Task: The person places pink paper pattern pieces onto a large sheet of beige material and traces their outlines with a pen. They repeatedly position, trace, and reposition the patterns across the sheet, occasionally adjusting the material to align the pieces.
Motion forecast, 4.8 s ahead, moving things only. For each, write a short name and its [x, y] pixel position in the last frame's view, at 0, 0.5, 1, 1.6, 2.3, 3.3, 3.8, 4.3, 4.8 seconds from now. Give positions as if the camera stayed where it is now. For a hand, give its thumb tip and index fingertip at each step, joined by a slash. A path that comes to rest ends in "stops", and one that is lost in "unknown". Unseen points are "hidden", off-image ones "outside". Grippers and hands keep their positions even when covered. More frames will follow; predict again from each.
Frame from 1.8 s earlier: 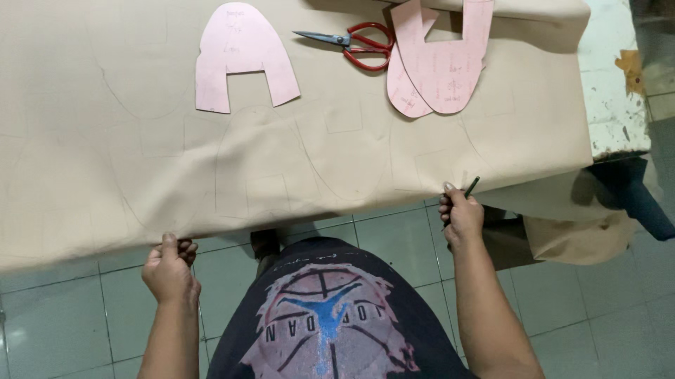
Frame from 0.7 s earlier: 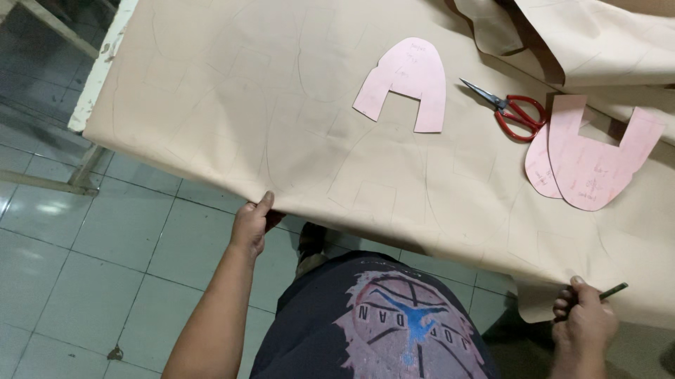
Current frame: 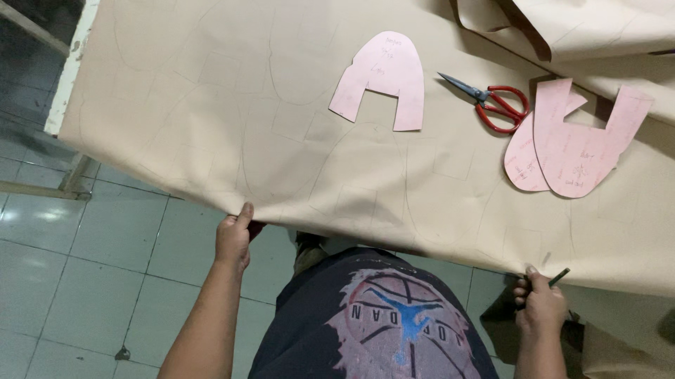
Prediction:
dark green pen: [551, 281] [548, 276] [496, 303] [491, 300] [504, 224] [483, 202] [483, 196] [497, 90] [568, 102]
red-handled scissors: [484, 97] [484, 97] [484, 97] [484, 97] [484, 97] [484, 97] [484, 97] [487, 90] [567, 91]
pink U-shaped paper pattern: [526, 154] [526, 154] [526, 154] [526, 154] [526, 154] [526, 154] [526, 154] [526, 154] [539, 147]
pink U-shaped paper pattern: [579, 148] [579, 148] [579, 148] [579, 148] [579, 148] [579, 148] [579, 148] [579, 148] [627, 166]
left hand: [247, 202]/[257, 206] [251, 209]/[254, 213] [313, 210]/[301, 199] [352, 244]/[347, 228] [354, 213]/[354, 188] [165, 40]/[135, 25] [285, 55]/[277, 38] [297, 59]/[290, 40] [337, 72]/[321, 51]
right hand: [531, 267]/[530, 274] [528, 261]/[525, 268] [485, 297]/[488, 302] [472, 298]/[482, 305] [490, 229]/[506, 208] [466, 204]/[497, 203] [468, 197]/[497, 197] [489, 97]/[509, 72] [540, 110]/[562, 96]

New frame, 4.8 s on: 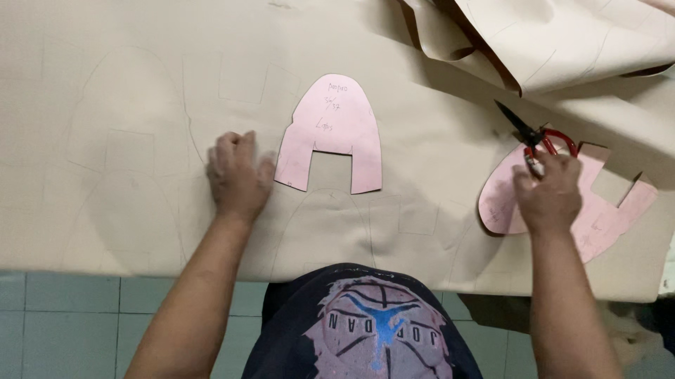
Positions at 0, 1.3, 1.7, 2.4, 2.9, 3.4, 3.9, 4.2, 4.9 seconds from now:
dark green pen: [536, 166] [499, 155] [492, 152] [490, 149] stops
pink U-shaped paper pattern: [332, 128] [430, 150] [427, 151] [425, 149] stops
pink U-shaped paper pattern: [506, 195] [537, 191] stops
left hand: [274, 160]/[249, 135] [391, 157]/[386, 115] [393, 148]/[388, 90] [388, 131]/[390, 89] [388, 129]/[388, 91] [389, 135]/[389, 82] [379, 114]/[391, 82] [387, 118]/[392, 81] [388, 125]/[388, 83]
right hand: [507, 174]/[530, 156] [469, 158]/[477, 159] [465, 158]/[475, 161] [461, 155]/[474, 160] stops

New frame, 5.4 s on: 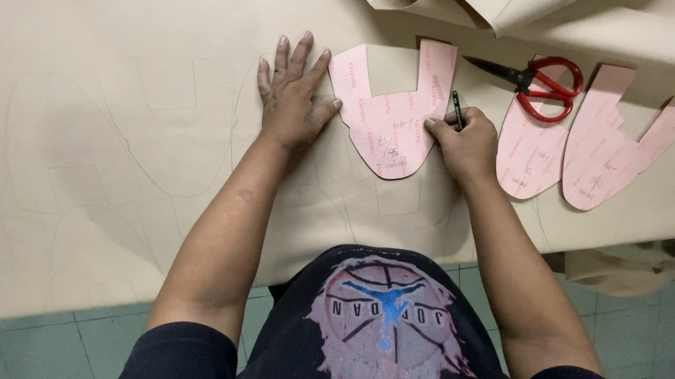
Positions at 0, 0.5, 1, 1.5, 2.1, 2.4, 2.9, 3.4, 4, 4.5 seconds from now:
dark green pen: [458, 112] [456, 112] [456, 97] [360, 133] [329, 69] [326, 34] [371, 20] [397, 81] [446, 15] [489, 29]
left hand: [339, 104]/[329, 54] [340, 103]/[328, 51] [383, 152]/[383, 127] [386, 185]/[388, 181] [382, 152]/[378, 121] [385, 124]/[376, 102] [371, 133]/[369, 102] [372, 131]/[367, 116] [381, 128]/[425, 73] [377, 128]/[424, 72]
right hand: [429, 123]/[445, 126] [430, 122]/[447, 126] [434, 105]/[441, 111] [349, 148]/[353, 146] [314, 81]/[323, 82] [311, 45]/[317, 43] [355, 23]/[361, 23] [388, 82]/[391, 80] [430, 17]/[434, 17] [475, 27]/[475, 29]

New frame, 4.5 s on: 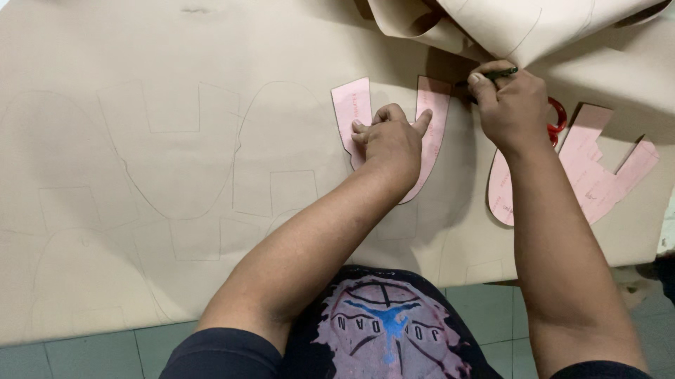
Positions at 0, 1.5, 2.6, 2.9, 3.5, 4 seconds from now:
dark green pen: [487, 77] [434, 162] [456, 218] [436, 225] [376, 203] [282, 128]
pink U-shaped paper pattern: [393, 143] [396, 150] [215, 166] [69, 232] outside outside
left hand: [378, 160]/[424, 109] [341, 140]/[343, 131] [199, 207]/[203, 209] [76, 274]/[83, 268] outside outside
right hand: [474, 74]/[474, 75] [418, 168]/[414, 163] [442, 208]/[428, 205] [424, 217]/[415, 209] [359, 200]/[352, 187] [257, 117]/[258, 106]

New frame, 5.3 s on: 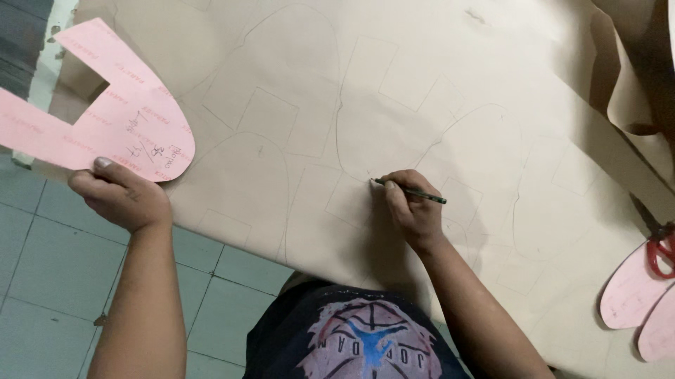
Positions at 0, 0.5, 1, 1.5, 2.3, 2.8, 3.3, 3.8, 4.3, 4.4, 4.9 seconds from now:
dark green pen: [409, 191] [342, 28] [330, 17] [165, 59] [196, 79] [457, 284] outside outside outside outside outside
pink U-shaped paper pattern: [118, 118] [116, 126] [114, 126] [121, 125] [125, 123] [118, 117] [273, 177] [394, 223] [404, 235] stops
crumpled beige material: [649, 63] [649, 63] [649, 63] [649, 63] [649, 63] [649, 63] [649, 63] [649, 63] [649, 63] [649, 63] outside
left hand: [91, 152]/[93, 155] [67, 141]/[66, 147] [48, 135]/[53, 143] [35, 134]/[38, 149] [35, 140]/[36, 156] [72, 160]/[63, 161] unknown
right hand: [388, 182]/[383, 178] [318, 16]/[319, 6] [310, 5]/[311, 3] [139, 61]/[138, 50] [168, 85]/[165, 84] [446, 290]/[437, 279] outside outside outside outside outside

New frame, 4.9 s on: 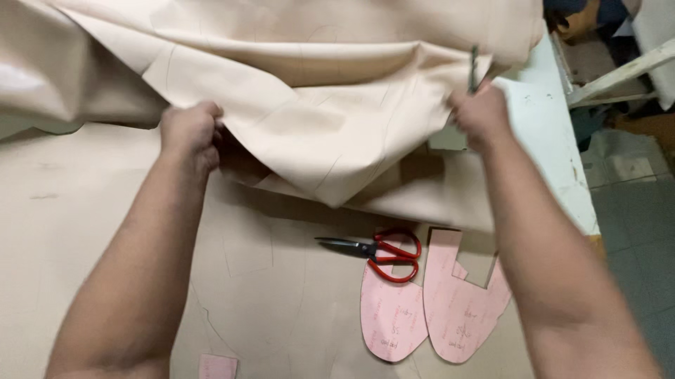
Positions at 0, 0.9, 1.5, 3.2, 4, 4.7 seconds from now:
large beige sheet with traced outlines: [127, 290] [181, 299] [175, 316] [182, 310] [155, 328] [155, 328]
dark green pen: [474, 72] [542, 166] [542, 154] hidden [561, 272] [554, 376]
pink U-shaped paper pattern: [393, 311] [393, 311] [393, 311] [393, 311] [393, 311] [455, 342]
pink U-shaped paper pattern: [464, 305] [464, 305] [464, 305] [464, 305] [471, 301] [496, 304]
crumpled beige material: [322, 111] [433, 92] [531, 76] hidden hidden hidden
left hand: [223, 88]/[221, 88] [369, 341]/[357, 307] [401, 359]/[383, 325] [394, 345]/[378, 312] [395, 356]/[382, 330] outside/[478, 355]
right hand: [452, 94]/[458, 88] [542, 154]/[526, 156] [520, 168]/[526, 163] [507, 38]/[510, 31] [546, 289]/[543, 282] outside

